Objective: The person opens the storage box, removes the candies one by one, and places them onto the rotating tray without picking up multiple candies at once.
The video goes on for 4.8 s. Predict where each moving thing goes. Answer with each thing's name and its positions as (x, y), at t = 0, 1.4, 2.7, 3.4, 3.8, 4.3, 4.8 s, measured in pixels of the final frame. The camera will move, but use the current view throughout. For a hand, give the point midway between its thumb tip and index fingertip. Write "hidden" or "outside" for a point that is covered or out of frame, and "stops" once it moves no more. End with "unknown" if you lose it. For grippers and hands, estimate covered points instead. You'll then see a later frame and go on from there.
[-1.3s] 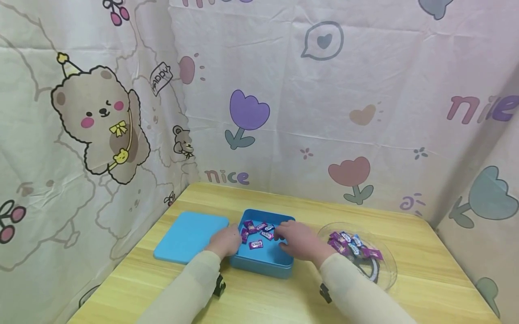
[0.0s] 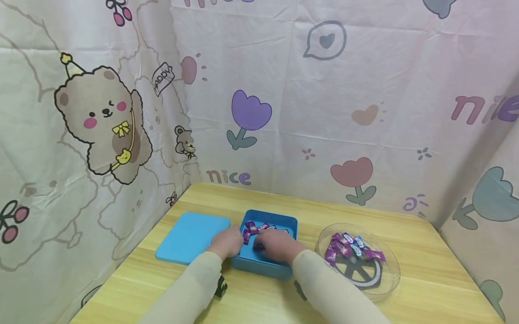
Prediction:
purple wrapped candy: (259, 245) (320, 221) (327, 245) stops
right hand: (250, 254) (314, 228) (310, 234) (279, 232) (272, 234) (271, 236) (272, 241)

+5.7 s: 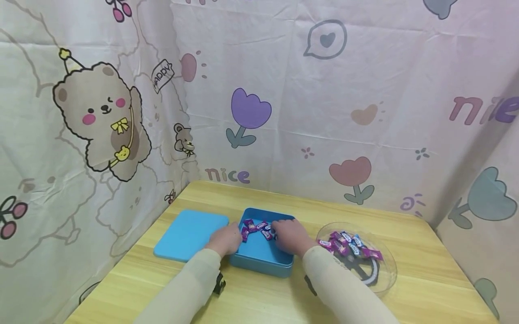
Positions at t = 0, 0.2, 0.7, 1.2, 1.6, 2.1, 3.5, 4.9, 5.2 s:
blue wrapped candy: (274, 234) (275, 233) (291, 228) (324, 230) (347, 239) (343, 257) hidden (342, 259) (342, 259)
right hand: (268, 238) (269, 236) (283, 230) (320, 233) (344, 243) (339, 258) (296, 243) (259, 238) (260, 241)

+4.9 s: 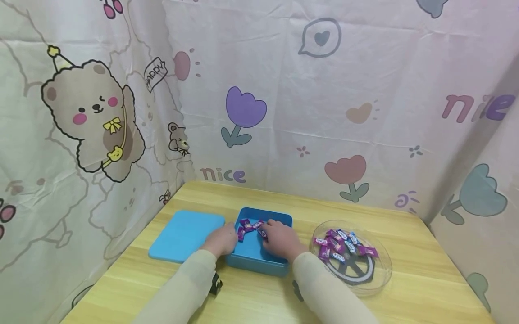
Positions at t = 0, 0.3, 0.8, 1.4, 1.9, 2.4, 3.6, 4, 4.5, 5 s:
pink-purple wrapped candy: (263, 234) (263, 235) (265, 237) (263, 236) (274, 228) (319, 231) (351, 256) stops
right hand: (255, 237) (257, 240) (258, 243) (258, 241) (269, 233) (316, 237) (348, 260) (327, 250) (287, 233) (264, 232)

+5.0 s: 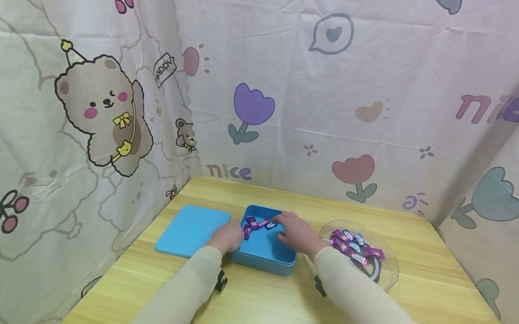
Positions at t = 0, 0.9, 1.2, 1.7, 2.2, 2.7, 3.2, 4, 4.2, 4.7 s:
blue wrapped candy: (271, 225) (271, 228) (272, 232) (274, 237) (274, 234) (279, 226) (312, 223) (367, 235) (369, 237) (365, 239)
right hand: (270, 230) (266, 236) (269, 238) (269, 240) (269, 237) (272, 230) (307, 225) (366, 240) stops

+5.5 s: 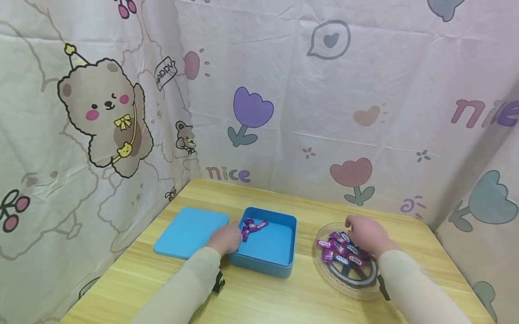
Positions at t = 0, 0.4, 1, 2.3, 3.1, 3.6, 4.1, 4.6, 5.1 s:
pink-purple wrapped candy: (262, 225) (262, 225) (262, 225) (261, 227) (267, 238) (268, 245) (270, 232) (307, 217) (327, 220)
right hand: (346, 234) (323, 228) (281, 226) (256, 236) (262, 243) (263, 249) (263, 234) (302, 218) (322, 231)

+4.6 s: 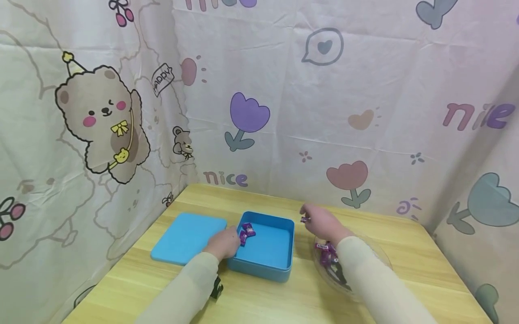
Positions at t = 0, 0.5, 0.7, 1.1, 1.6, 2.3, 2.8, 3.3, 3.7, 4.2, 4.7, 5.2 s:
pink-purple wrapped candy: (305, 220) (325, 222) hidden hidden hidden hidden hidden hidden hidden hidden hidden hidden
purple wrapped candy: (242, 238) (242, 238) (242, 238) (242, 238) (242, 238) (242, 238) (244, 243) (250, 243) (256, 246) (274, 240) (331, 249) (366, 260)
right hand: (300, 221) (320, 234) (315, 235) (314, 230) (282, 226) (241, 243) (237, 248) (244, 251) (249, 248) (269, 246) (327, 257) (364, 268)

